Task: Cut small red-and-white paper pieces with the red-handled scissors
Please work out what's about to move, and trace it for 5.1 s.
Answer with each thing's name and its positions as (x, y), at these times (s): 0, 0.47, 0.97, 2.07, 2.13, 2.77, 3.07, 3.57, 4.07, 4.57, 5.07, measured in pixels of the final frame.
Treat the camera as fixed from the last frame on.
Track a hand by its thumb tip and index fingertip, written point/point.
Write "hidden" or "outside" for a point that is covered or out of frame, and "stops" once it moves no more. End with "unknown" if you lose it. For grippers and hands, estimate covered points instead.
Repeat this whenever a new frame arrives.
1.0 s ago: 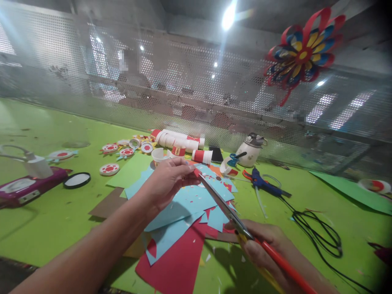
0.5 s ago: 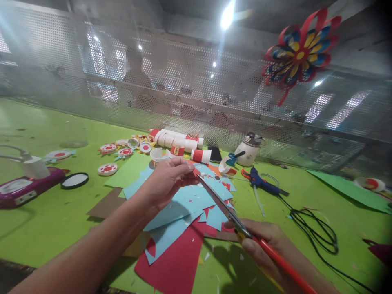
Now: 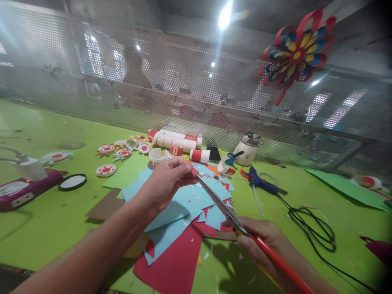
red-handled scissors: (238, 225) (238, 238) (237, 220) (237, 225) stops
right hand: (234, 236)/(237, 249) (238, 259)/(233, 261) (236, 231)/(237, 243) (233, 238)/(230, 239) (233, 233)/(228, 235) (233, 234)/(229, 239) (232, 234)/(229, 240) (233, 236)/(231, 242) (233, 237)/(234, 244) stops

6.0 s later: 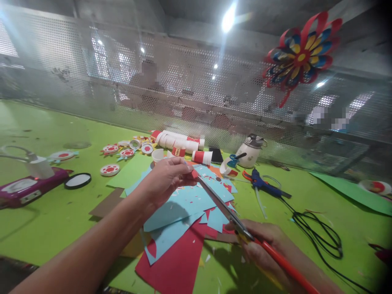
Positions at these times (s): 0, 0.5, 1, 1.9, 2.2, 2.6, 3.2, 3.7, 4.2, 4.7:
red-handled scissors: (241, 228) (241, 229) (241, 229) (240, 238) (241, 228) (240, 225) stops
right hand: (243, 245)/(239, 253) (243, 242)/(237, 254) (245, 244)/(233, 250) (244, 262)/(230, 257) (245, 248)/(237, 251) (242, 243)/(231, 241) (239, 240)/(229, 241) (236, 239)/(230, 242) (237, 240)/(224, 233) (235, 240)/(223, 230)

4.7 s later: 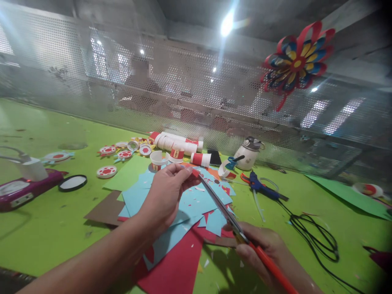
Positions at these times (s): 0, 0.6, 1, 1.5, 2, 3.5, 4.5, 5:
left hand: (195, 166)/(194, 173) (194, 167)/(192, 173) (192, 166)/(191, 170) (193, 167)/(192, 170) (203, 172)/(199, 177) (196, 168)/(193, 174) stops
right hand: (234, 244)/(222, 234) (233, 243)/(230, 249) (235, 236)/(228, 239) (238, 236)/(227, 237) (240, 231)/(226, 228) (236, 241)/(224, 249) (234, 244)/(231, 255) (231, 244)/(232, 256)

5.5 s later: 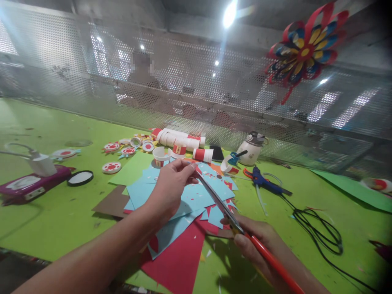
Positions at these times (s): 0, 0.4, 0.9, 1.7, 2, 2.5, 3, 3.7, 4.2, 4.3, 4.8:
red-handled scissors: (235, 224) (234, 222) (234, 223) (231, 230) (236, 224) (243, 198) (243, 197) (238, 199) stops
small red paper piece: (195, 172) (195, 172) (195, 172) (193, 170) (192, 164) (205, 176) (218, 182) (207, 182) (207, 177) (208, 175) (203, 171)
left hand: (199, 164)/(196, 170) (199, 164)/(196, 171) (199, 164)/(197, 170) (194, 163)/(193, 167) (192, 159)/(189, 162) (206, 172)/(206, 173) (219, 188)/(216, 178) (208, 181)/(205, 183) (207, 179)/(204, 178) (207, 178)/(204, 176) (204, 176)/(202, 175)
right hand: (232, 234)/(232, 245) (233, 233)/(232, 245) (232, 231)/(229, 243) (229, 243)/(227, 249) (232, 238)/(232, 242) (240, 208)/(231, 206) (244, 206)/(232, 209) (238, 208)/(235, 220) (237, 211)/(231, 220) (236, 211)/(234, 222) (236, 213)/(229, 217)

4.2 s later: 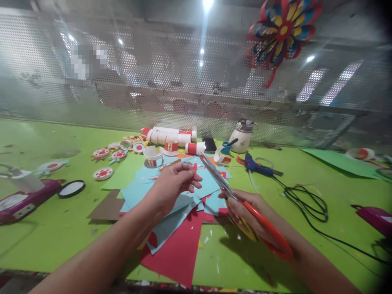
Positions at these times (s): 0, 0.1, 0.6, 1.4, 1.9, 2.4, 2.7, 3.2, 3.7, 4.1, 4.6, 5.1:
red-handled scissors: (226, 189) (226, 190) (227, 189) (231, 185) (230, 184) (231, 182) (232, 183) (233, 183) (235, 183) (235, 180) (228, 173) (222, 171)
small red paper piece: (195, 170) (196, 168) (190, 164) (180, 169) (176, 188) stops
small red paper piece: hidden hidden hidden hidden hidden hidden hidden hidden hidden (204, 168) (197, 175) (206, 195)
left hand: (197, 172)/(194, 171) (197, 171)/(194, 170) (194, 170)/(191, 169) (184, 170)/(180, 175) (178, 187)/(176, 188) (184, 174)/(183, 177) (200, 177)/(199, 172) (196, 177)/(195, 178) (202, 178)/(200, 177) (204, 171)/(202, 174) (195, 177)/(196, 180) (202, 192)/(212, 194)
right hand: (225, 198)/(223, 207) (225, 198)/(225, 209) (225, 200)/(221, 205) (225, 190)/(228, 196) (225, 189)/(227, 196) (227, 188)/(227, 191) (227, 189)/(226, 189) (228, 188)/(228, 187) (228, 187)/(229, 188) (228, 185)/(227, 187) (227, 188)/(221, 183) (214, 190)/(212, 176)

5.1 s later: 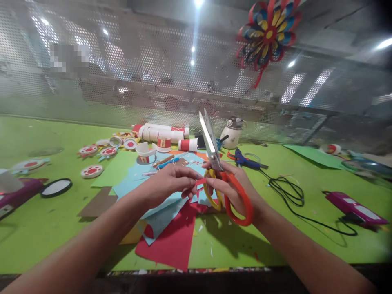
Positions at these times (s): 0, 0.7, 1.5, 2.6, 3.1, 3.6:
red-handled scissors: (215, 163) (244, 161) (222, 168) (209, 184) (209, 186) (210, 189)
small red paper piece: (200, 185) (213, 170) (214, 191) (169, 145) (176, 151) (179, 154)
left hand: (197, 183)/(206, 185) (211, 172)/(208, 171) (215, 194)/(214, 201) (168, 143)/(166, 146) (175, 148)/(172, 152) (178, 151)/(174, 154)
right hand: (208, 180)/(206, 168) (226, 175)/(226, 162) (219, 189)/(209, 176) (205, 193)/(203, 195) (209, 194)/(202, 201) (208, 195)/(201, 199)

